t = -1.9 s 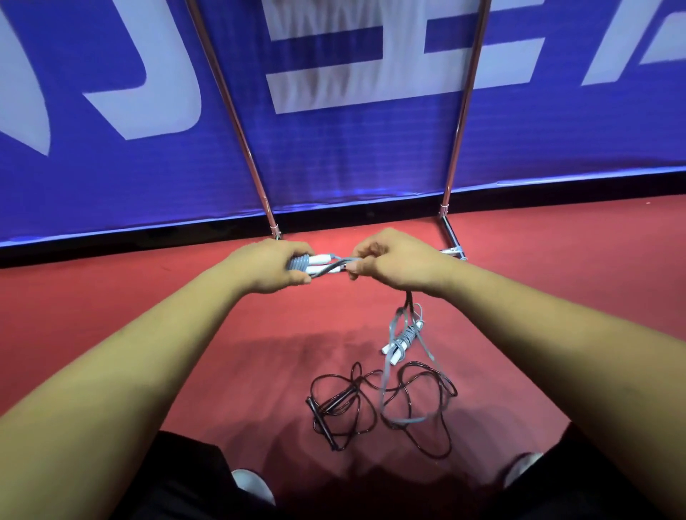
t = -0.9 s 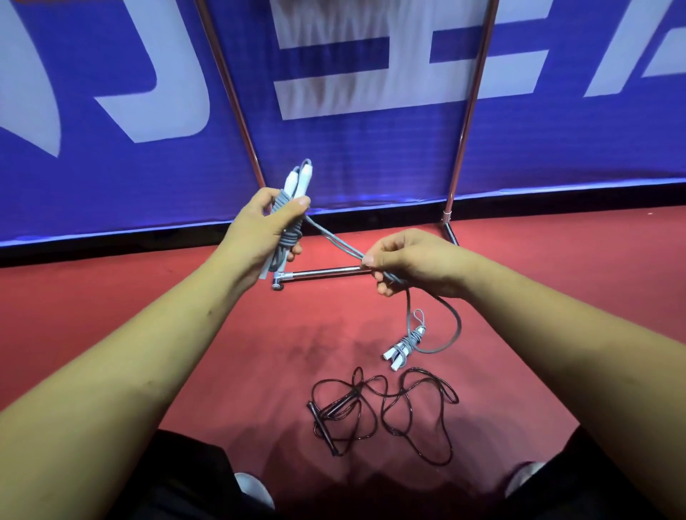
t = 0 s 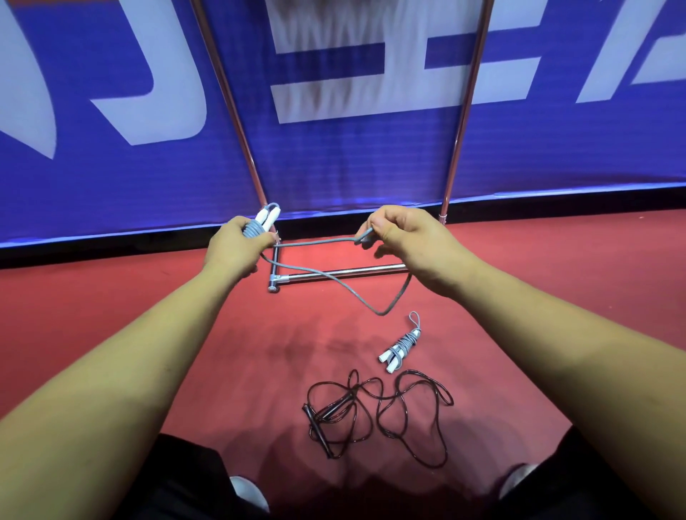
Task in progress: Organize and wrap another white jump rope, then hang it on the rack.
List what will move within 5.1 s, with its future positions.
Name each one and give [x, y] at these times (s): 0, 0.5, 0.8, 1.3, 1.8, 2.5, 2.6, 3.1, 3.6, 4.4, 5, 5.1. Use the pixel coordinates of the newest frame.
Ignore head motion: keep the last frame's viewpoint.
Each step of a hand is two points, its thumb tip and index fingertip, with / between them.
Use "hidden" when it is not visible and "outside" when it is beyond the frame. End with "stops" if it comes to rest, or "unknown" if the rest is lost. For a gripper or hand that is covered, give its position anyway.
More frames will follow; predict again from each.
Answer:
white jump rope with grey cord: [253, 229] [266, 226] [316, 225] [319, 237] [309, 233] [312, 252] [314, 255] [314, 262] [300, 237] [282, 229] [299, 251] [291, 249]
left hand: [274, 233]/[262, 234] [290, 229]/[282, 204] [338, 228]/[353, 186] [345, 248]/[344, 243] [330, 231]/[328, 238] [346, 242]/[340, 245] [340, 254]/[341, 251] [343, 256]/[344, 254] [318, 247]/[318, 243] [301, 234]/[300, 231] [325, 252]/[329, 243] [318, 243]/[320, 233]
right hand: [373, 219]/[364, 241] [372, 225]/[385, 225] [365, 242]/[358, 230] [357, 245]/[360, 222] [360, 237]/[352, 233] [359, 231]/[354, 243] [355, 241]/[353, 256] [357, 239]/[356, 244] [365, 222]/[373, 229] [388, 276]/[392, 287] [391, 216]/[399, 243] [363, 238]/[379, 270]

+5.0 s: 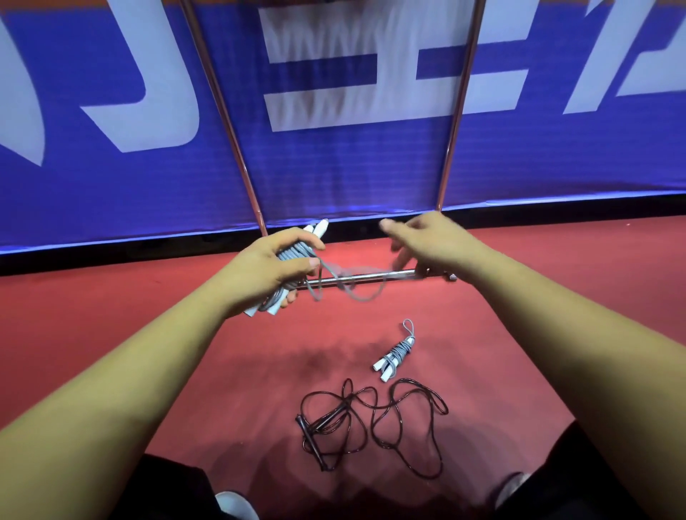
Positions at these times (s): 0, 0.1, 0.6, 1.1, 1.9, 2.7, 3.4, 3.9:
white jump rope with grey cord: [292, 261] [283, 259] [288, 263] [263, 243] [247, 233] [242, 241] [355, 306] [244, 229]
left hand: [318, 262]/[322, 253] [311, 253]/[313, 243] [314, 254]/[317, 246] [284, 225]/[283, 216] [268, 220]/[265, 205] [242, 263]/[240, 246] [381, 321]/[377, 297] [271, 228]/[255, 224]
right hand: [383, 225]/[392, 252] [356, 248]/[373, 280] [358, 275]/[343, 283] [352, 287]/[348, 291] [384, 297]/[339, 291] [338, 280]/[334, 298] [407, 242]/[396, 253] [332, 277]/[340, 303]

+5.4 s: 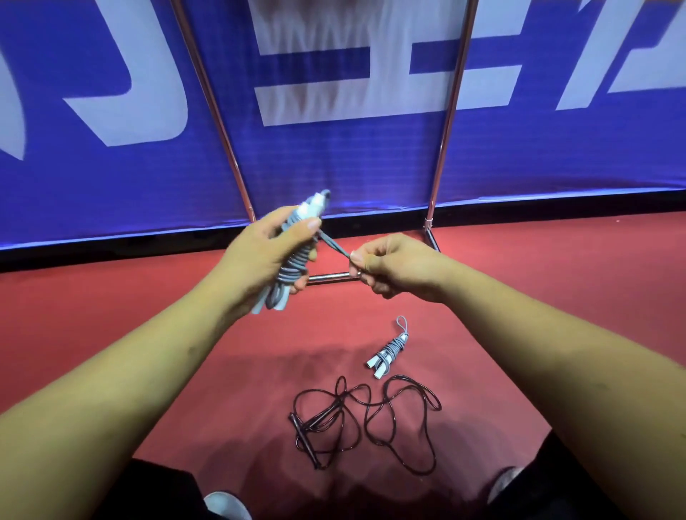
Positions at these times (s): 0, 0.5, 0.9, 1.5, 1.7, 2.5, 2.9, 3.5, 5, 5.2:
white jump rope with grey cord: [294, 252] [265, 237] [313, 289] [318, 265] [299, 261] [332, 291] [328, 267] [312, 268] [309, 284] [305, 280]
left hand: [319, 221]/[317, 229] [295, 243]/[284, 231] [322, 301]/[318, 288] [359, 266]/[333, 283] [325, 220]/[327, 211] [347, 307]/[343, 289] [353, 289]/[334, 266] [330, 225]/[339, 225] [322, 222]/[343, 247] [318, 212]/[346, 252]
right hand: [348, 256]/[354, 274] [319, 267]/[331, 293] [322, 267]/[345, 282] [356, 255]/[367, 276] [343, 240]/[363, 265] [344, 260]/[360, 273] [343, 223]/[356, 248] [339, 219]/[342, 246] [336, 233]/[325, 235] [339, 223]/[334, 228]

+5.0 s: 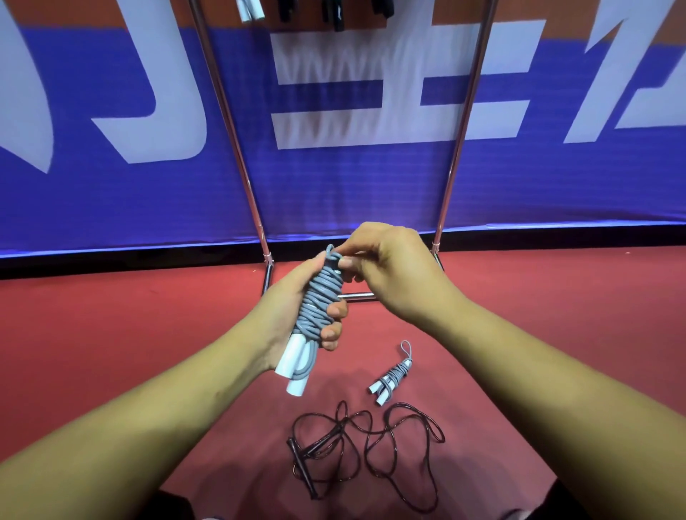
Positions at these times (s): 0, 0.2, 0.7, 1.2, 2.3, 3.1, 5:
white jump rope with grey cord: [315, 311] [312, 307] [310, 311] [323, 301] [319, 315] [317, 305] [328, 316]
left hand: [331, 250]/[350, 276] [328, 240]/[354, 281] [327, 239]/[355, 286] [344, 250]/[342, 247] [344, 264]/[344, 261] [341, 254]/[337, 250] [356, 248]/[357, 257]
right hand: [344, 262]/[333, 263] [348, 252]/[342, 257] [343, 254]/[341, 259] [372, 219]/[379, 219] [351, 269]/[363, 256] [344, 252]/[366, 250] [355, 221]/[362, 239]

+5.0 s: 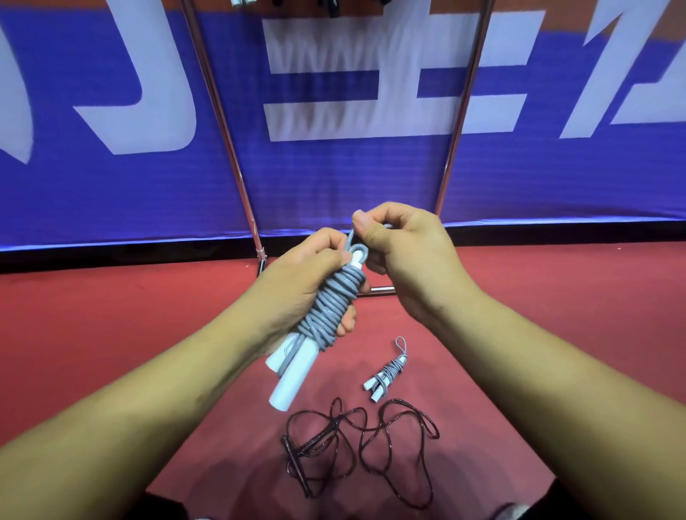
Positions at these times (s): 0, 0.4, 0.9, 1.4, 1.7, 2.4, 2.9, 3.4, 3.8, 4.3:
white jump rope with grey cord: [325, 316] [304, 303] [311, 311] [312, 314] [314, 305] [294, 300] [288, 302] [293, 291] [295, 230] [313, 80]
left hand: [354, 245]/[355, 255] [325, 232]/[321, 243] [329, 242]/[323, 252] [339, 252]/[333, 259] [339, 240]/[329, 248] [330, 246]/[316, 249] [338, 221]/[328, 254] [340, 213]/[347, 220] [366, 148]/[364, 144] outside
right hand: [353, 216]/[360, 235] [360, 218]/[344, 212] [359, 238]/[344, 235] [346, 251]/[350, 249] [345, 227]/[354, 237] [344, 247]/[321, 244] [335, 228]/[336, 234] [371, 186]/[364, 188] [361, 140]/[358, 144] outside

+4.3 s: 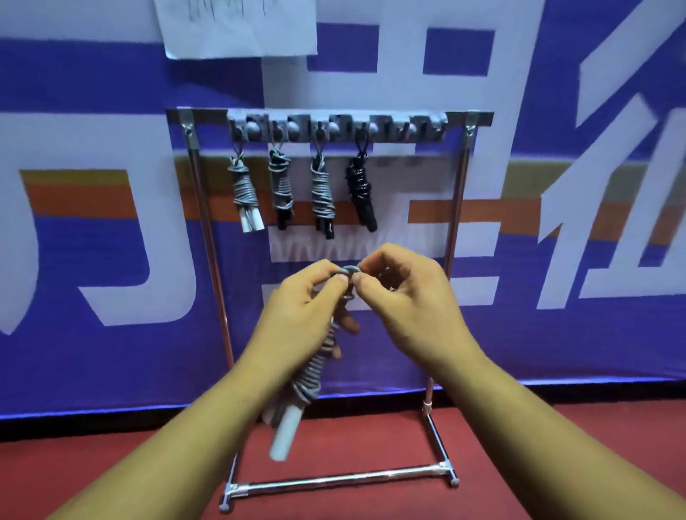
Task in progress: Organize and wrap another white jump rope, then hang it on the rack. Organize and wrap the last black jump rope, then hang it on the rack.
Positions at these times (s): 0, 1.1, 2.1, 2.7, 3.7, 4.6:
white jump rope with grey cord: [309, 370] [384, 172] [382, 180] [413, 180] hidden hidden
left hand: [344, 277]/[356, 289] [397, 124]/[408, 129] [395, 134]/[400, 142] [378, 171]/[389, 170] outside outside
right hand: [357, 279]/[360, 289] [416, 128]/[413, 126] [419, 139]/[409, 135] [426, 184]/[422, 185] outside outside

